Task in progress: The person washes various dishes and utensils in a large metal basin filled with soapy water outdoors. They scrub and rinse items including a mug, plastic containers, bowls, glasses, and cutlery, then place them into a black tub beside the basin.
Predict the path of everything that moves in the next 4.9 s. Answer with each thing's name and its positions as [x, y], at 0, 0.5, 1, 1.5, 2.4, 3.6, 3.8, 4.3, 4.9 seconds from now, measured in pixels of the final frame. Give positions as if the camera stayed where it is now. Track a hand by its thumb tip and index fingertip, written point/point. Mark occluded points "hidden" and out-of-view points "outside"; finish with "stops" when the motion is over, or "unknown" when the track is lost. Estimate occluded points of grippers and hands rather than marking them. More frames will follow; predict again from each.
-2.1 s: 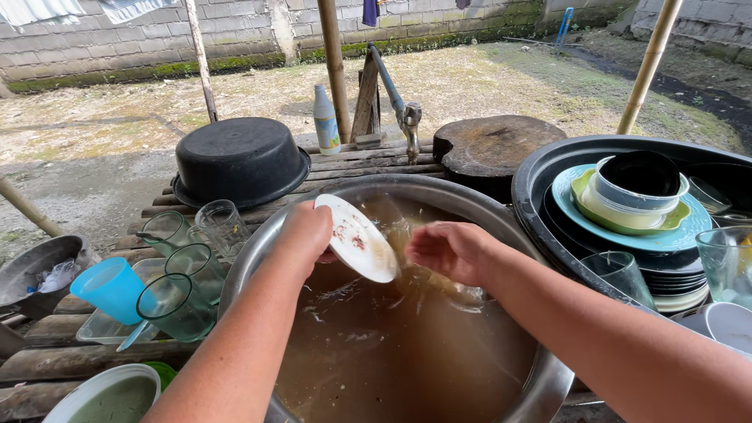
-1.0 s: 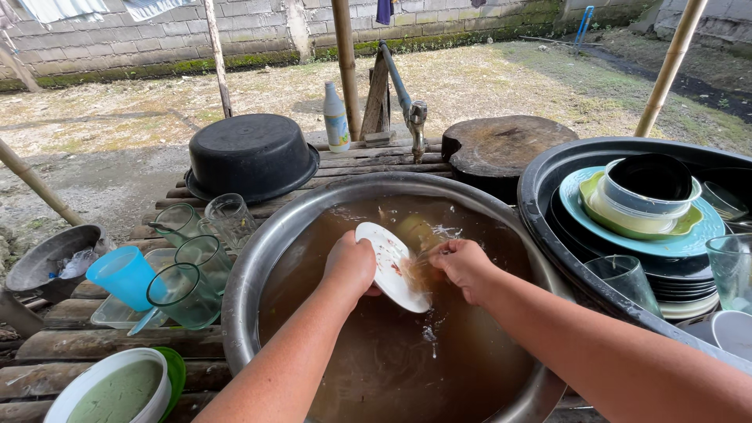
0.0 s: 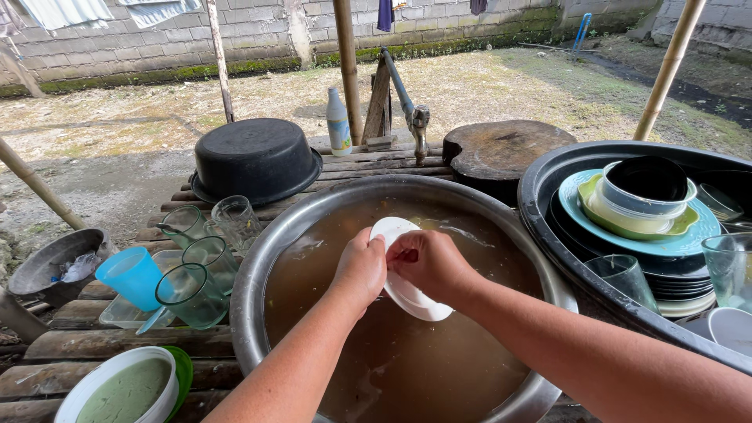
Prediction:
small white saucer: [409, 270] [403, 280] [403, 254] [448, 219] [564, 194] [590, 200] [606, 210] [632, 233] [632, 233]
green dish with stacked bowls: [640, 202] [640, 202] [640, 202] [640, 202] [640, 202] [659, 166] [659, 176] [622, 201] [647, 198]
left hand: [378, 235]/[391, 235] [372, 257]/[381, 249] [385, 235]/[390, 232] [417, 192]/[413, 173] [525, 186]/[525, 176] [559, 196]/[556, 183] [579, 207]/[589, 199] [585, 192]/[583, 194] [488, 214]/[492, 212]
right hand: [397, 266]/[391, 260] [450, 274]/[449, 266] [390, 257]/[391, 227] [475, 228]/[491, 245] [674, 207]/[672, 211] [691, 184]/[685, 185] [694, 192]/[690, 191] [675, 209]/[669, 206] [610, 127]/[604, 133]

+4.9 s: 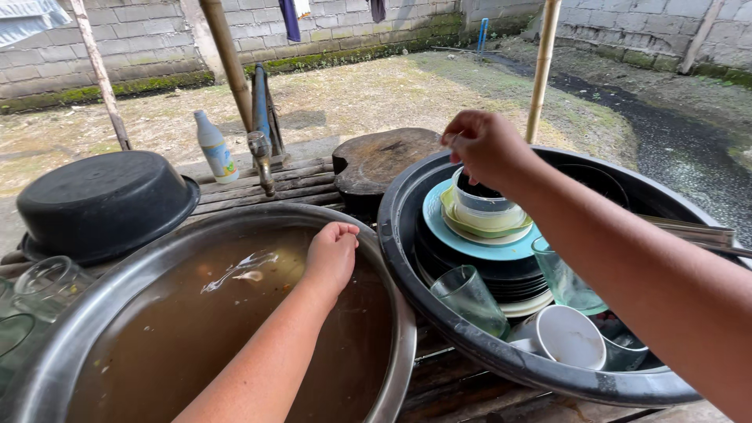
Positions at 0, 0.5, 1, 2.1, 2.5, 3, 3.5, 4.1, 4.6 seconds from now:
metal spoon and fork bunch: hidden hidden hidden hidden hidden hidden [245, 327] [274, 336] [232, 297]
metal spoon: hidden hidden hidden hidden hidden hidden [287, 346] [311, 297] [275, 274]
left hand: [353, 236]/[360, 233] [297, 348]/[290, 319] [219, 422]/[229, 411] outside [236, 407]/[266, 372] outside [246, 362]/[254, 357] [271, 351]/[272, 329] [238, 304]/[248, 300]
right hand: [443, 141]/[442, 147] [324, 303]/[332, 304] [334, 399]/[324, 388] outside [333, 399]/[321, 391] [341, 412]/[344, 409] [274, 307]/[267, 297] [309, 306]/[307, 297] [279, 249]/[274, 249]

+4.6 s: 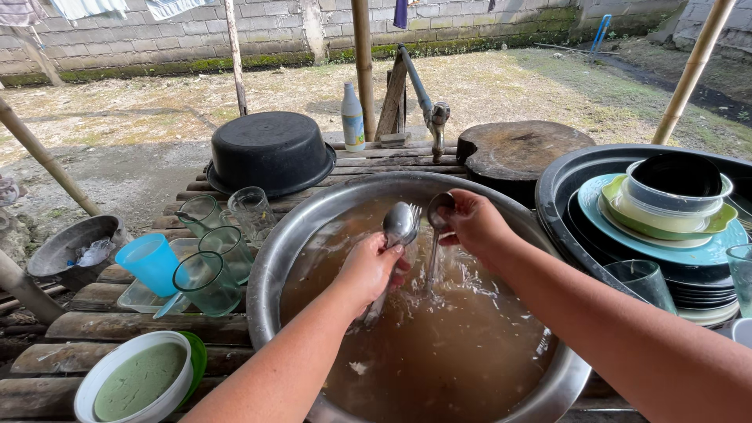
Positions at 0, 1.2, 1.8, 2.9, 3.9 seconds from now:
metal spoon and fork bunch: [394, 244] [422, 187] [561, 175] hidden hidden
metal spoon: [437, 229] [444, 175] [571, 152] [579, 230] [579, 230]
left hand: [400, 251]/[405, 250] [437, 200]/[443, 201] [539, 203]/[542, 195] [419, 274]/[415, 270] [383, 343]/[376, 341]
right hand: [438, 208]/[432, 208] [431, 260]/[432, 234] [568, 210]/[574, 207] [461, 264]/[455, 260] [434, 283]/[430, 278]

